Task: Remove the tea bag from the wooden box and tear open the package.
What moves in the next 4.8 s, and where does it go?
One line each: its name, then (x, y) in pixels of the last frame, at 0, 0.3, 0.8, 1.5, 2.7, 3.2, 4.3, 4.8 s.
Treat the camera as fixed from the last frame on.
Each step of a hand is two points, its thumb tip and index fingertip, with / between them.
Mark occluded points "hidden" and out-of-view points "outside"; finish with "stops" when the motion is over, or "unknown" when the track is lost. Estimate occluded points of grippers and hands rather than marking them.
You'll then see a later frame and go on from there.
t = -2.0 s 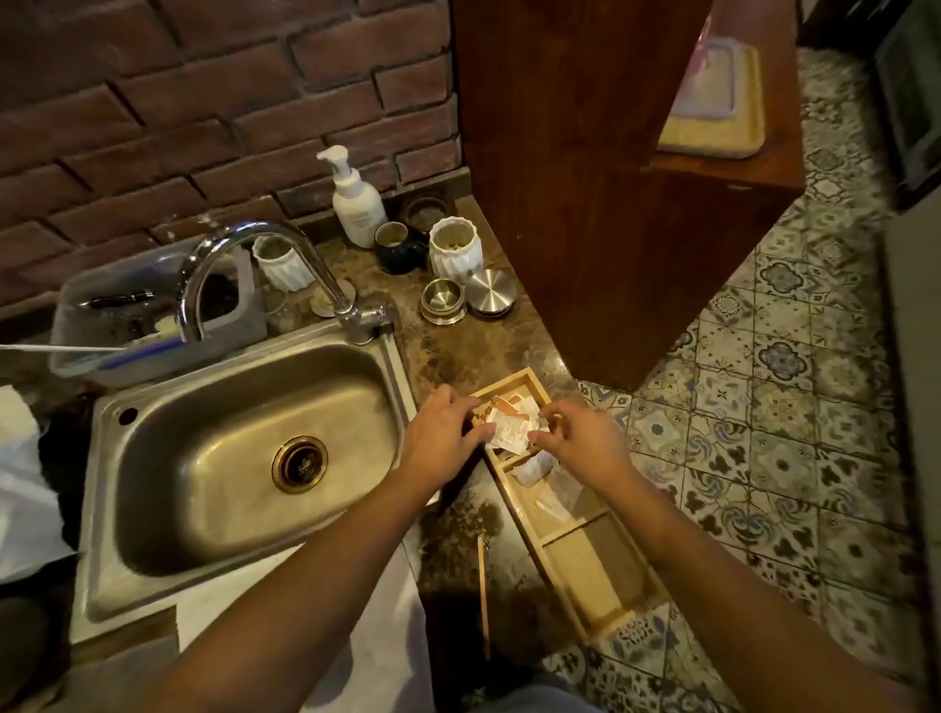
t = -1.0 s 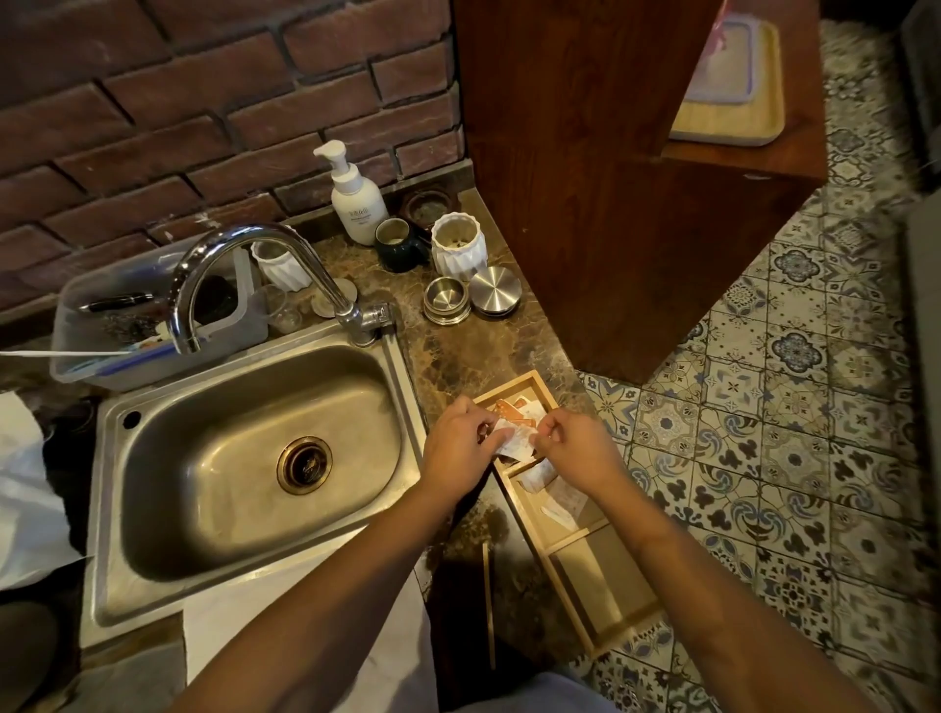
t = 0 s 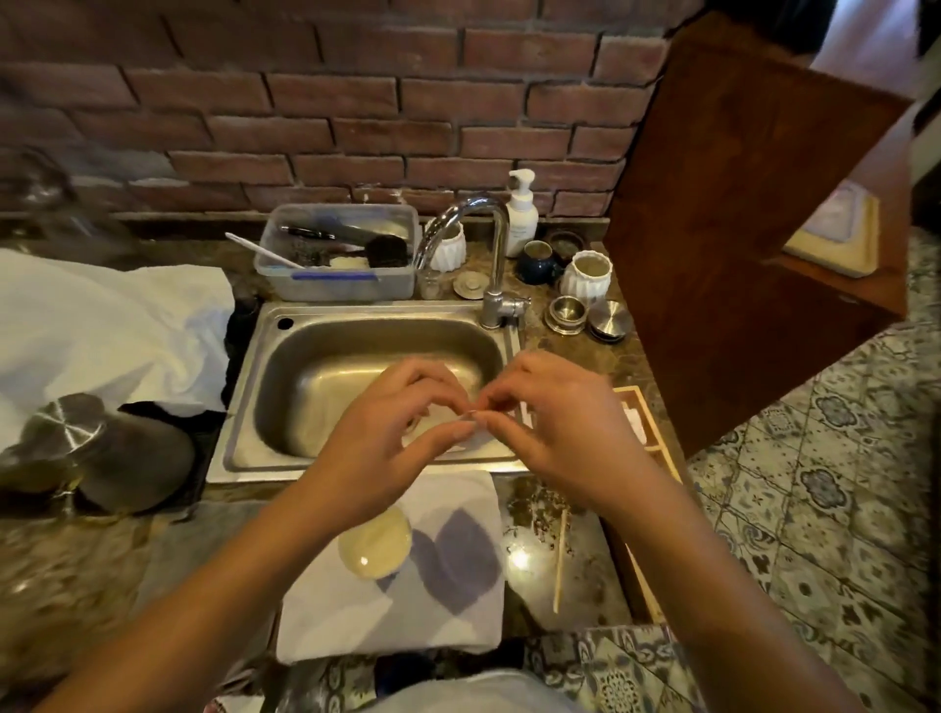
white paper tea sachet: (470, 431) (366, 473) (275, 515) (261, 601) (249, 586) (264, 589) (258, 514) (275, 513)
left hand: (472, 423)/(476, 411) (340, 456)/(361, 456) (248, 496)/(275, 488) (255, 552)/(275, 575) (247, 526)/(257, 570) (260, 534)/(272, 571) (272, 525)/(301, 529) (300, 507)/(287, 550)
right hand: (475, 414)/(473, 403) (365, 454)/(374, 437) (277, 507)/(296, 502) (270, 558)/(285, 563) (270, 527)/(280, 526) (277, 532)/(288, 545) (302, 519)/(315, 514) (326, 515)/(329, 508)

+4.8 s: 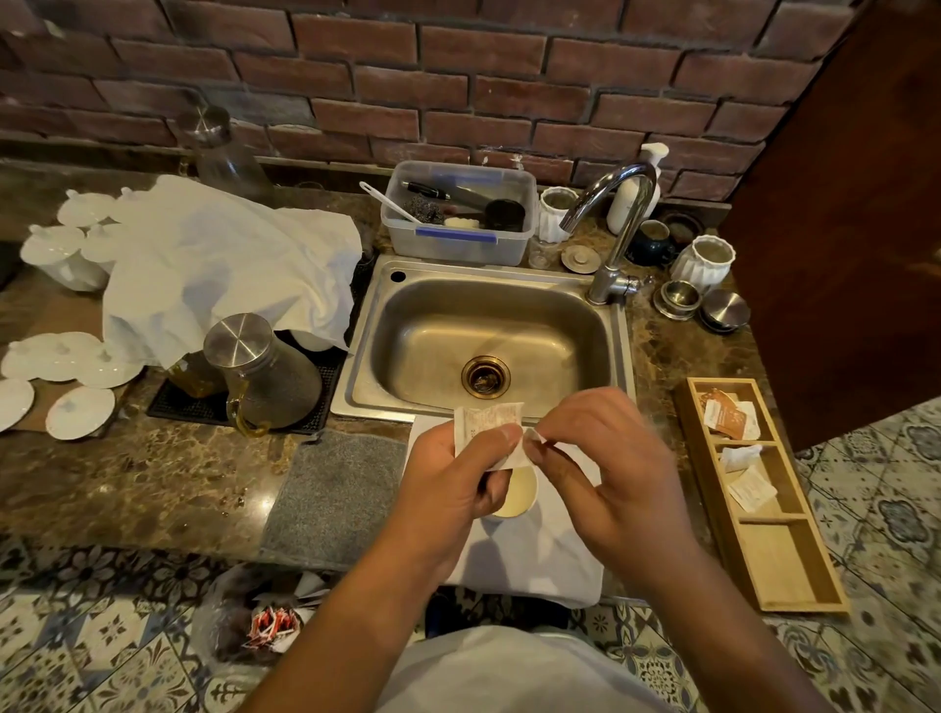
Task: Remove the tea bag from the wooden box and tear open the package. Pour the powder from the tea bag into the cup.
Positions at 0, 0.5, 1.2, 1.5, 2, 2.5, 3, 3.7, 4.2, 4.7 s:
white paper tea sachet: (488, 432) (466, 424) (551, 440) (605, 453) (626, 461) (569, 427) (510, 461) (502, 493) (505, 504) (506, 506)
torn white paper strip: (532, 435) (586, 419) (662, 498) (648, 501) (648, 506) (646, 497) (644, 487) stops
left hand: (513, 430)/(503, 466) (494, 421)/(476, 457) (541, 429)/(562, 452) (591, 435)/(611, 456) (605, 453)/(631, 467) (562, 427)/(563, 431) (492, 441)/(501, 463) (495, 484)/(491, 521) (502, 495)/(492, 530) (500, 497)/(485, 539)
right hand: (535, 441)/(533, 436) (579, 429)/(573, 424) (659, 498)/(659, 512) (652, 511)/(659, 525) (649, 508)/(658, 521) (613, 454)/(601, 452) (527, 465)/(533, 475) (506, 494)/(528, 519) (512, 498)/(531, 537) (512, 499)/(528, 533)

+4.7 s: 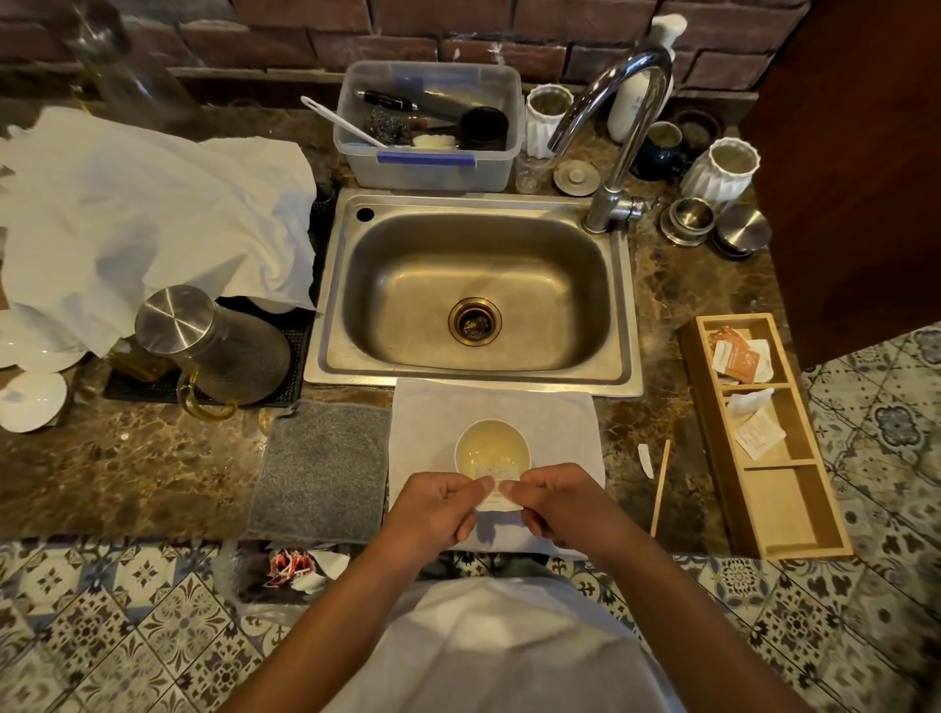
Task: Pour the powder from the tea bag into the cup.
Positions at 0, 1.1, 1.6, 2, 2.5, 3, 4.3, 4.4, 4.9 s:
white paper tea sachet: (496, 488) (497, 491) (498, 488) (500, 482) (499, 480) (501, 481) (506, 486) (507, 486) (522, 484)
left hand: (489, 478)/(475, 522) (494, 478)/(474, 523) (492, 473)/(474, 519) (483, 472)/(487, 507) (482, 475)/(488, 508) (485, 477)/(488, 511) (497, 490)/(496, 512) (499, 489)/(497, 513) (513, 486)/(508, 516)
right hand: (502, 480)/(520, 519) (502, 481)/(522, 520) (505, 476)/(522, 514) (513, 475)/(519, 510) (510, 473)/(518, 507) (515, 477)/(528, 509) (511, 479)/(527, 503) (514, 481)/(526, 498) (531, 468)/(538, 490)

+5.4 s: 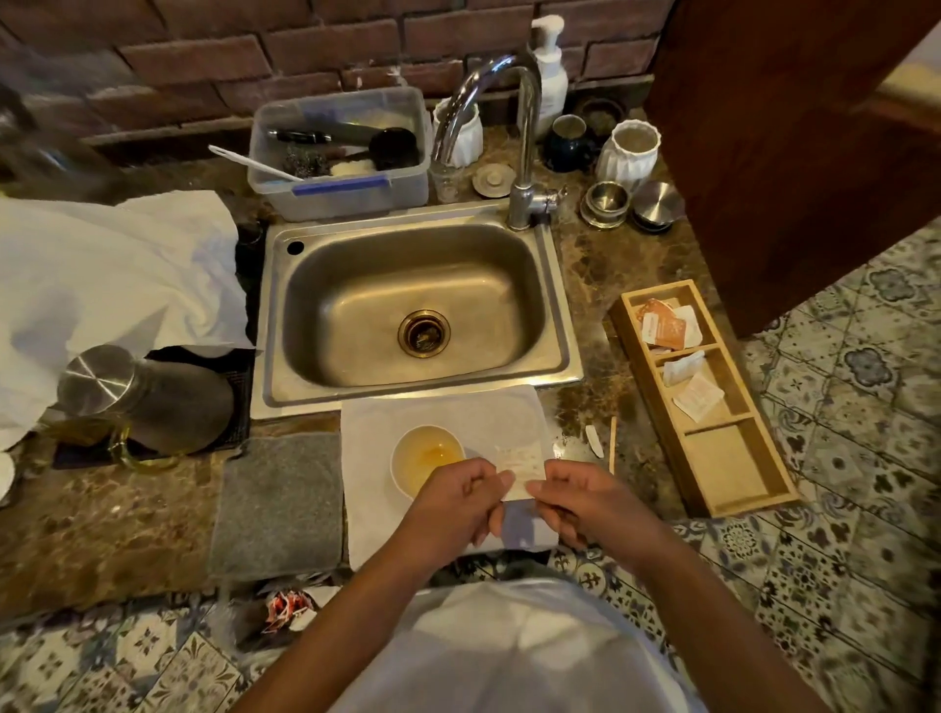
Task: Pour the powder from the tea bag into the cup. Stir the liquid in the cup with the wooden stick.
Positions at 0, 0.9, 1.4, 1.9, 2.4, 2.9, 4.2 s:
white paper tea sachet: (519, 469) (594, 479) (587, 478) (585, 475) stops
wooden stir stick: (612, 447) (612, 447) (612, 447) (612, 447) (612, 447) (613, 455) (445, 432)
left hand: (510, 472)/(502, 505) (588, 490)/(579, 509) (580, 487)/(577, 506) (576, 487)/(573, 507) (570, 466)/(565, 492) (436, 441)/(425, 429) (397, 464)/(391, 494)
right hand: (526, 485)/(541, 510) (601, 495)/(619, 518) (600, 490)/(610, 504) (601, 486)/(615, 504) (620, 475)/(629, 482) (605, 482)/(626, 480) (486, 461)/(486, 472)

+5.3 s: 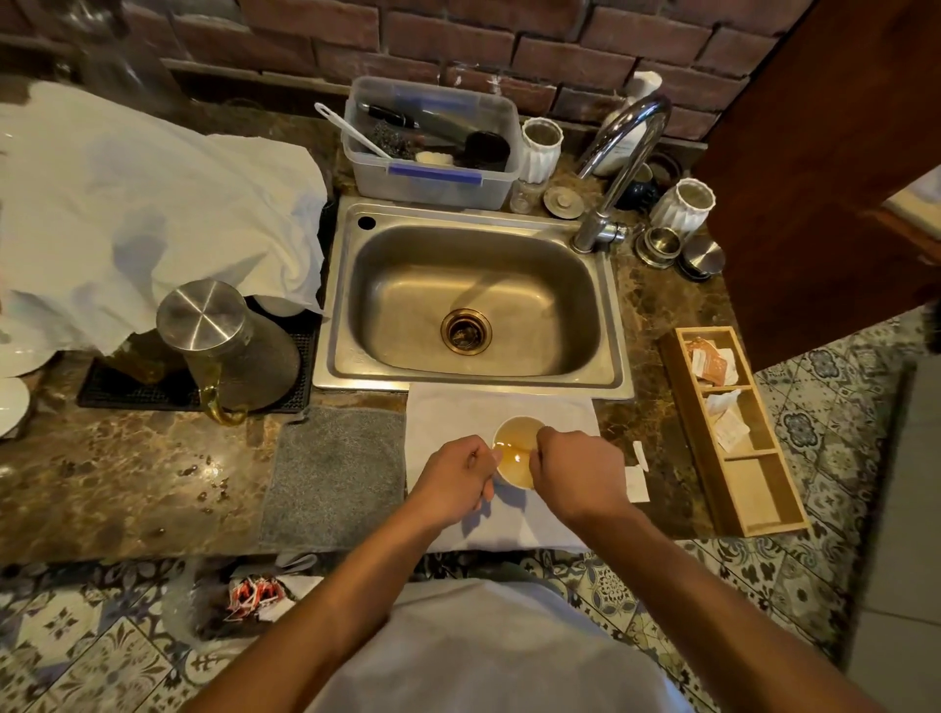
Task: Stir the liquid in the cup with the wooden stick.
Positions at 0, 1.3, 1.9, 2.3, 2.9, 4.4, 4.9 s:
wooden stir stick: (516, 447) (514, 463) (513, 452) (536, 462) (533, 473) (522, 459) (529, 455)
right hand: (536, 441)/(542, 435) (526, 451)/(531, 453) (524, 445)/(528, 444) (539, 452)/(551, 458) (535, 460)/(550, 470) (524, 441)/(530, 442) (525, 467)/(540, 473)

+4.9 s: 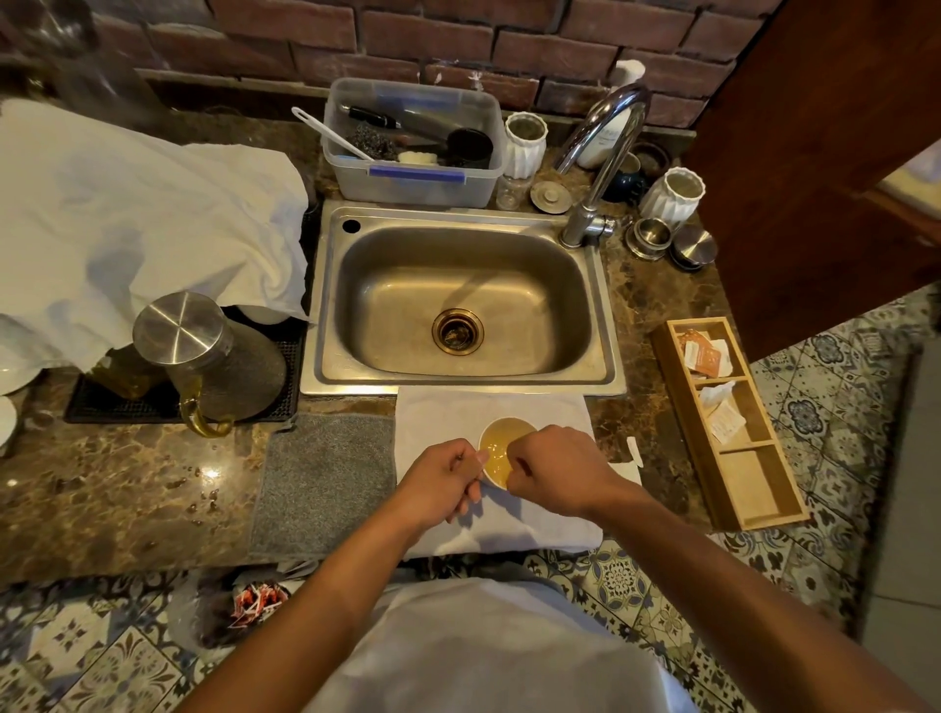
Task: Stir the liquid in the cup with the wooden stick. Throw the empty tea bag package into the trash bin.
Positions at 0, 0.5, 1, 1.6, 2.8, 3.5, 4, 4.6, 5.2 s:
wooden stir stick: (506, 460) (511, 455) (507, 445) (514, 440) (605, 465) (578, 455) stops
left hand: (485, 454)/(481, 480) (485, 453)/(482, 479) (484, 455)/(481, 479) (485, 454)/(480, 480) (484, 454)/(478, 480) (482, 455)/(475, 483) (485, 455)/(473, 484) (485, 455)/(475, 483) (480, 435)/(468, 458)
right hand: (512, 469)/(527, 475) (516, 460)/(529, 467) (518, 434)/(529, 439) (531, 427)/(541, 438) (652, 493)/(649, 517) (589, 498)/(580, 503) (581, 498)/(582, 519) (577, 498)/(584, 525) (584, 486)/(588, 514)

